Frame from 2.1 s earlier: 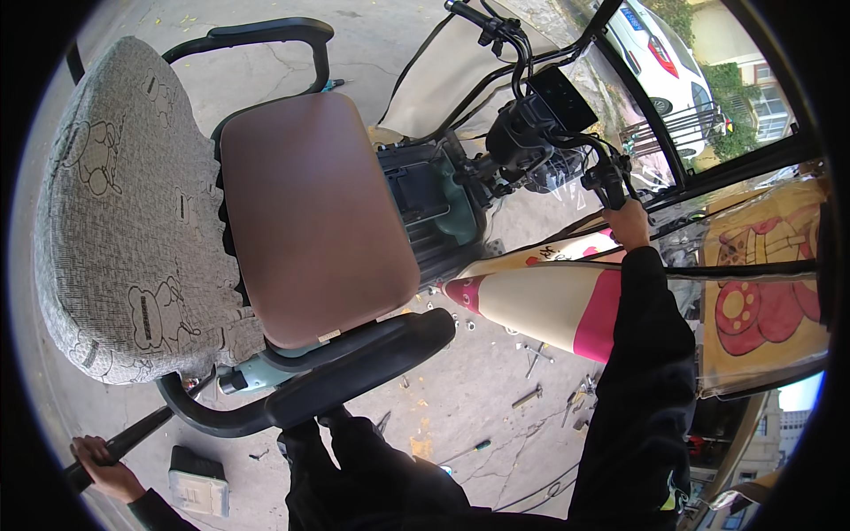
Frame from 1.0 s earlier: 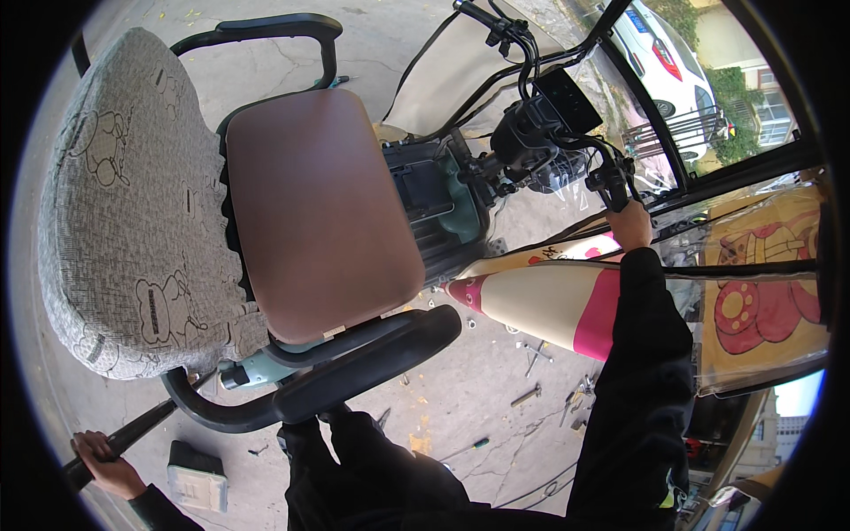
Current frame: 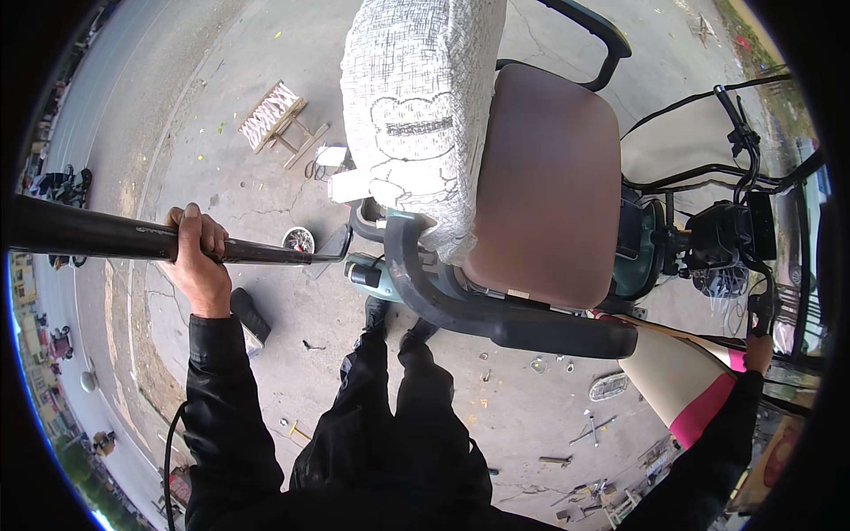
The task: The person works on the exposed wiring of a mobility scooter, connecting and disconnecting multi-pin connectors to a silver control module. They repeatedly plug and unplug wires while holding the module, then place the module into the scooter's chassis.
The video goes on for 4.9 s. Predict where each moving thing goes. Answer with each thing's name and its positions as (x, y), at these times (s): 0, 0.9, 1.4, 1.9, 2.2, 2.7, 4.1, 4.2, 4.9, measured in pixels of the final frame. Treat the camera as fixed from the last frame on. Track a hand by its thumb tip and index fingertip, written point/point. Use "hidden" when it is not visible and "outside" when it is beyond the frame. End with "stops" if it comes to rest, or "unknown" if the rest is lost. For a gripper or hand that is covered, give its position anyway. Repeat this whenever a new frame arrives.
left hand: (192, 207)/(190, 237) (102, 224)/(109, 191) (154, 353)/(158, 346) (110, 235)/(114, 229) (121, 178)/(126, 173) (195, 118)/(202, 116) (390, 165)/(382, 172) (390, 166)/(381, 174) (407, 149)/(395, 159)
right hand: (754, 333)/(755, 342) (507, 372)/(532, 355) (372, 382)/(380, 383) (310, 244)/(315, 232) (313, 251)/(318, 249) (318, 240)/(324, 234) (378, 168)/(374, 171) (378, 167)/(372, 170) (369, 170)/(368, 171)

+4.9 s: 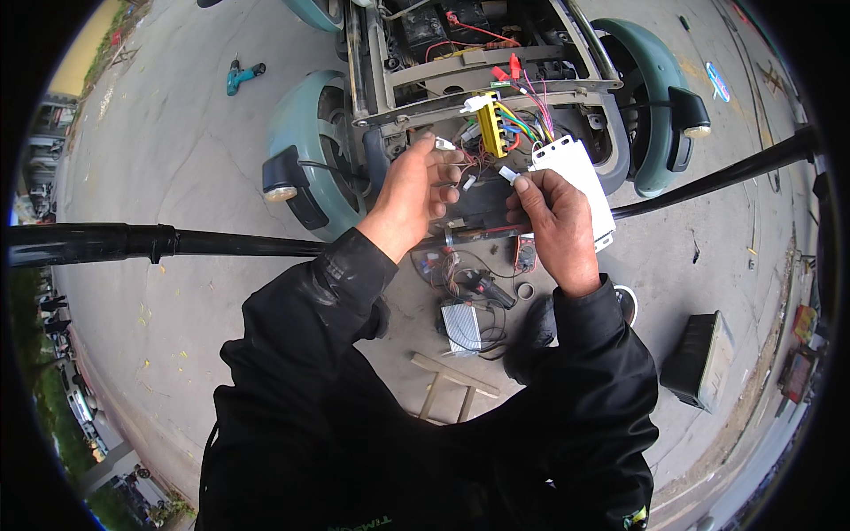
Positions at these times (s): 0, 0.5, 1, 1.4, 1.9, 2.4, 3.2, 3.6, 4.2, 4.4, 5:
white plug on single white wire: (507, 174) (514, 180) (515, 184) (494, 179) (479, 184) (491, 177) (498, 172) (503, 179) (498, 176) (498, 173) (568, 133)
white harness connector: (444, 143) (436, 153) (428, 163) stops
left hand: (428, 139)/(457, 160) (432, 187)/(439, 172) (405, 134)/(406, 127) (422, 117)/(430, 110) (483, 123)/(464, 97) (495, 188)/(506, 159) (509, 181)/(507, 163) (508, 180)/(511, 167) (509, 176)/(509, 169) (506, 174)/(509, 166) (545, 157)/(554, 146)
right hand: (515, 183)/(511, 194) (524, 186)/(519, 195) (530, 184)/(519, 187) (518, 188)/(504, 179) (509, 193)/(498, 183) (512, 194)/(506, 176) (526, 180)/(523, 177) (528, 179)/(524, 185) (527, 182)/(523, 181) (530, 181)/(527, 172) (552, 168)/(553, 162)

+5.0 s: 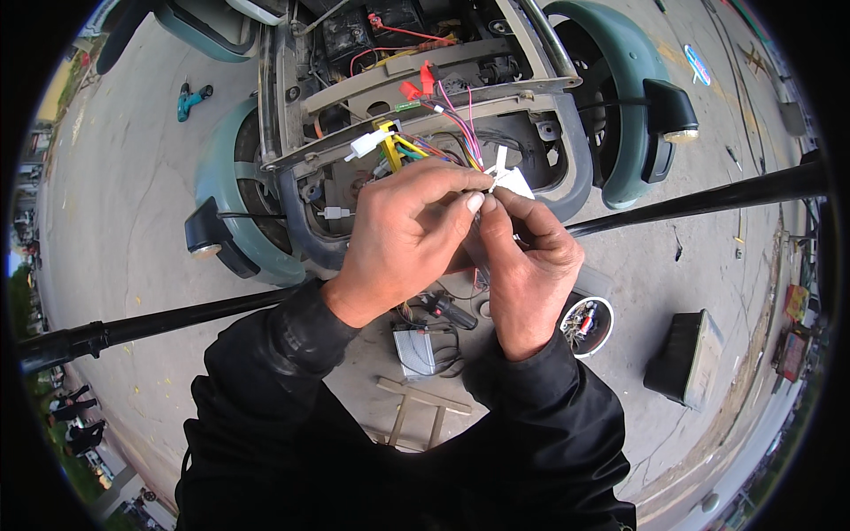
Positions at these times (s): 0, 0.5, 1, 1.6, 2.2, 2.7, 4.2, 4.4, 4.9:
silver control module: (510, 212) (508, 213) (502, 238) (498, 240) (502, 242) (500, 241) (500, 240) (492, 255) (499, 246)
white plug on single white wire: (501, 158) (514, 166) (525, 204) (521, 210) (515, 208) (514, 207) hidden hidden (496, 263)
small green wire connector: (408, 105) (408, 105) (408, 105) (408, 105) (408, 105) (408, 105) (408, 105) (408, 105) (465, 84)
left hand: (468, 196)/(481, 179) (476, 206)/(489, 180) (475, 204)/(485, 191) (475, 211)/(482, 197) (475, 205)/(477, 197) (477, 206)/(479, 197) (466, 258)/(481, 242) (461, 266)/(481, 245) (459, 267)/(478, 251)
right hand: (481, 207)/(484, 195) (487, 223)/(487, 193) (504, 211)/(524, 186) (498, 218)/(501, 206) (497, 215)/(503, 208) (495, 213)/(501, 206) (489, 171)/(486, 148) (477, 157)/(485, 124) (490, 143)/(493, 142)

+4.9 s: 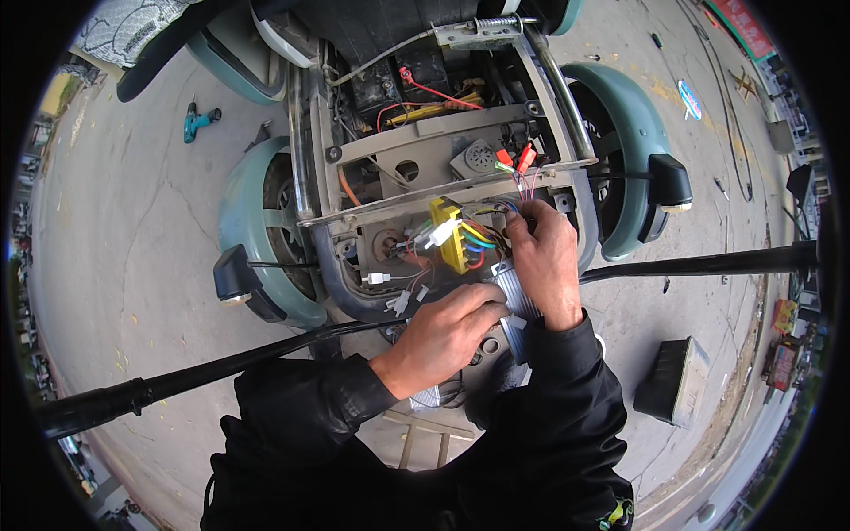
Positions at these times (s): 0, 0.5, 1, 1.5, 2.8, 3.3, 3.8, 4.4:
silver control module: (518, 305) (529, 306) (529, 306) (529, 306) (502, 325) (503, 327) (506, 323) (510, 319)
white plug on single white wire: (517, 321) (516, 323) (505, 318) (499, 315) hidden hidden hidden (481, 311)
small green wire connector: (503, 167) (477, 176) (498, 169) (535, 165) hidden hidden hidden (519, 169)
left hand: (485, 324)/(502, 312) (489, 324)/(500, 312) (486, 324)/(502, 312) (483, 318)/(496, 302) (450, 306)/(456, 291) (454, 306)/(456, 295) (461, 307)/(465, 299) (464, 308)/(466, 299)
right hand: (514, 214)/(514, 210) (513, 239)/(503, 224) (518, 211)/(518, 189) (537, 216)/(531, 201) (484, 301)/(497, 245) (499, 259)/(496, 260) (494, 255)/(495, 254) (534, 217)/(518, 185)

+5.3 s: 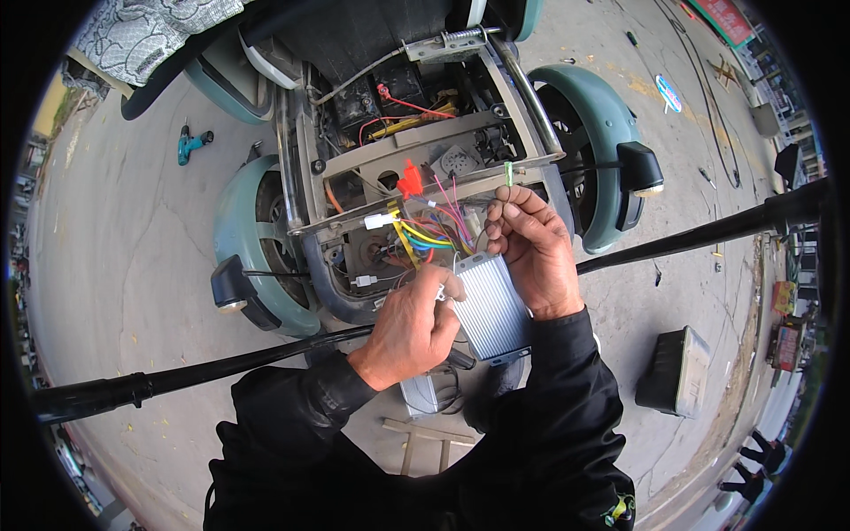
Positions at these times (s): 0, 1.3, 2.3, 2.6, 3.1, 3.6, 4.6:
silver control module: (491, 308) (499, 310) (484, 313) (487, 308) (493, 309) (521, 279) (518, 286)
white plug on single white wire: (442, 292) (447, 285) (419, 262) hidden hidden hidden (420, 283)
small green wire connector: (509, 173) (510, 200) (453, 237) (533, 189) hidden hidden hidden
left hand: (450, 301)/(447, 289) (473, 288)/(457, 279) (441, 253)/(441, 240) (483, 325)/(490, 310) (476, 320)/(462, 295) (467, 322)/(485, 302) (418, 289)/(425, 241)
right hand: (513, 208)/(497, 192) (510, 217)/(499, 209) (474, 238)/(474, 221) (523, 207)/(518, 201) (496, 274)/(505, 250) (523, 239)/(526, 220) (436, 290)/(429, 279)

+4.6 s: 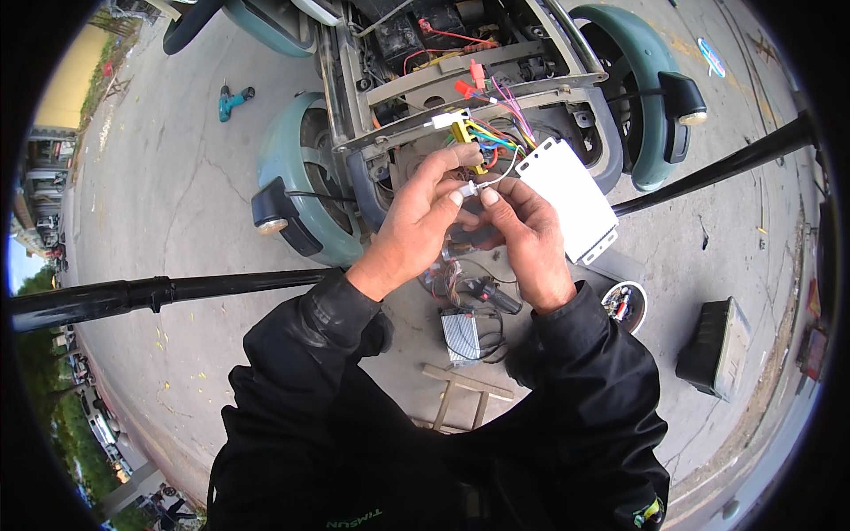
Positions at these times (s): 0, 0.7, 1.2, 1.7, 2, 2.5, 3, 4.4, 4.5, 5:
white plug on single white wire: (467, 190) (510, 208) (509, 206) (509, 209) (503, 219) (501, 222) (505, 219) (504, 219) (504, 219) (463, 189)
white harness connector: hidden hidden (408, 169) (430, 193) (425, 190) (417, 185) (408, 180) (417, 177) (415, 175) (422, 173)
white multi-pin harness connector: hidden hidden (413, 219) hidden hidden hidden (417, 221) (432, 195) stops
left hand: (465, 194)/(472, 148) (453, 208)/(464, 189) (402, 157)/(423, 158) (447, 195)/(460, 187) (444, 200)/(461, 191) (440, 194)/(447, 186) (408, 170)/(425, 169) (414, 170)/(425, 173) (412, 163)/(425, 170) (421, 161)/(430, 170)
right hand: (483, 197)/(476, 190) (515, 201)/(514, 198) (514, 198)/(514, 192) (508, 206)/(512, 199) (505, 216)/(510, 207) (500, 223)/(507, 215) (504, 220)/(511, 212) (504, 215)/(508, 206) (504, 216)/(508, 206) (492, 226)/(518, 252)

